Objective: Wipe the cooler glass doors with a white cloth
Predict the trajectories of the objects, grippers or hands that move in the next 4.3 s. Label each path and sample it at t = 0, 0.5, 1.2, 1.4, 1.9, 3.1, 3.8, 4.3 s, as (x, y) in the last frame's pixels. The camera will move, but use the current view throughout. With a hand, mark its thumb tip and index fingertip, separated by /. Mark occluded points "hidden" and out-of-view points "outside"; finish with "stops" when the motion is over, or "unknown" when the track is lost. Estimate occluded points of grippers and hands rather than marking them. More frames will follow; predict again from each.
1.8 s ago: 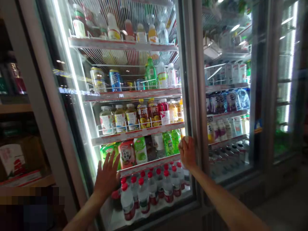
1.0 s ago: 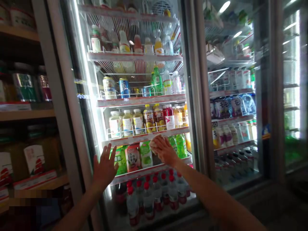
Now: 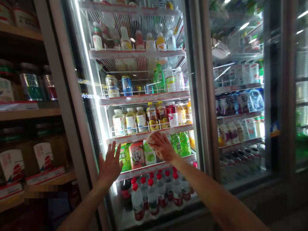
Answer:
crumpled white cloth: (153, 140) (149, 144) (178, 134) (186, 152) (193, 153) (146, 138) (122, 173) (154, 168)
left hand: (119, 159)/(120, 145) (120, 159)/(120, 145) (122, 167)/(123, 151) (122, 172)/(124, 156) (134, 169)/(136, 155) (109, 176)/(110, 162) (102, 183)/(106, 168) (122, 180)/(127, 165)
right hand: (158, 147)/(151, 139) (155, 152)/(147, 145) (175, 144)/(172, 136) (183, 157)/(180, 148) (189, 156)/(189, 146) (148, 153)/(141, 144) (126, 180)/(117, 173) (157, 176)/(148, 168)

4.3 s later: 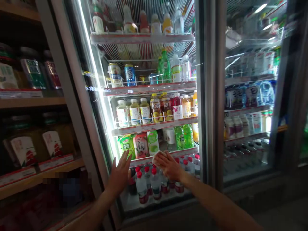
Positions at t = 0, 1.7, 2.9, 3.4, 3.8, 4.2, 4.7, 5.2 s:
crumpled white cloth: (158, 158) (194, 104) (160, 116) (158, 127) (124, 117) (160, 118) (160, 120) (157, 116)
left hand: (127, 168)/(131, 155) (115, 148)/(117, 135) (127, 149)/(133, 135) (160, 129)/(154, 119) (129, 118)/(126, 110) (159, 126)/(163, 119) (161, 128)/(167, 122) (159, 123)/(161, 114)
right hand: (160, 165)/(152, 158) (183, 111)/(183, 101) (163, 123)/(157, 114) (171, 138)/(162, 134) (178, 122)/(177, 112) stops

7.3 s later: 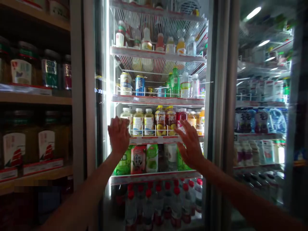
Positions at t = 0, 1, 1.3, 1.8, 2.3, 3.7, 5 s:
crumpled white cloth: (122, 124) (108, 134) (147, 145) (132, 138) (146, 120) (151, 156) (192, 131)
left hand: (130, 131)/(132, 122) (123, 140)/(121, 127) (140, 153)/(149, 146) (131, 146)/(137, 137) (146, 129)/(152, 121) (148, 164)/(157, 161) (136, 147)/(131, 135)
right hand: (181, 145)/(175, 131) (179, 135)/(180, 124) (180, 136)/(180, 125) (180, 137)/(181, 125) (185, 141)/(183, 130) (192, 152)/(194, 141) (187, 135)/(186, 129)

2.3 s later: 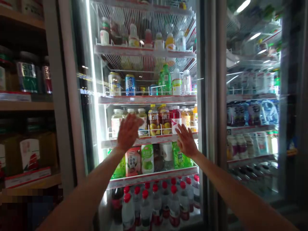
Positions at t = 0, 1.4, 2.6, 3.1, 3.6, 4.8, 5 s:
crumpled white cloth: (136, 121) (144, 157) (184, 129) (163, 123) (150, 140) (188, 149) (184, 150)
left hand: (136, 130)/(142, 121) (141, 165)/(150, 161) (128, 149)/(120, 137) (127, 149)/(120, 138) (126, 151)/(120, 139) (125, 173)/(122, 158) (125, 172)/(122, 158)
right hand: (177, 139)/(175, 128) (186, 149)/(186, 139) (179, 133)/(178, 127) (165, 129)/(159, 123) (152, 149)/(144, 143) (185, 156)/(182, 145) (180, 159)/(178, 147)

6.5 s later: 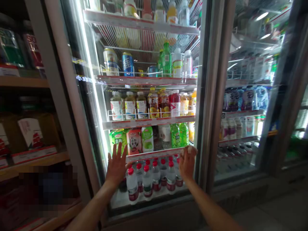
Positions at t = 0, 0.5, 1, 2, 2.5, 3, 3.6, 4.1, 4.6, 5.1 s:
crumpled white cloth: (190, 151) (194, 140) (194, 128) (186, 123) (140, 129) (123, 129) (148, 138) (163, 133) (170, 138) (187, 150)
left hand: (131, 158)/(127, 146) (131, 158)/(127, 146) (130, 158)/(128, 146) (116, 154)/(112, 142) (103, 163)/(108, 148) (101, 168)/(107, 152) (117, 160)/(121, 144) (132, 158)/(135, 143) (142, 158)/(146, 145) (148, 170)/(154, 158)
right hand: (181, 156)/(185, 147) (187, 144)/(191, 134) (186, 132)/(189, 123) (178, 128)/(180, 118) (141, 143)/(135, 131) (127, 143)/(118, 132) (149, 151)/(142, 141) (162, 146)/(158, 135) (170, 149)/(167, 139) (183, 158)/(182, 147)

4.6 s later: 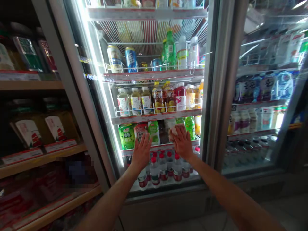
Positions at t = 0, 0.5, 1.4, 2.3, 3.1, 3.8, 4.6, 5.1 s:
crumpled white cloth: (175, 132) (193, 143) (187, 137) (133, 139) (126, 122) (163, 112) (193, 95) (206, 95)
left hand: (148, 151)/(152, 139) (155, 161)/(160, 151) (143, 166)/(148, 153) (118, 169)/(121, 154) (107, 160)/(112, 145) (133, 136)/(136, 122) (146, 133)/(142, 118) (145, 133)/(141, 118)
right hand: (175, 143)/(172, 133) (188, 151)/(187, 141) (183, 148)/(183, 137) (135, 152)/(128, 143) (130, 131)/(122, 124) (162, 123)/(158, 113) (190, 105)/(189, 95) (200, 104)/(202, 93)

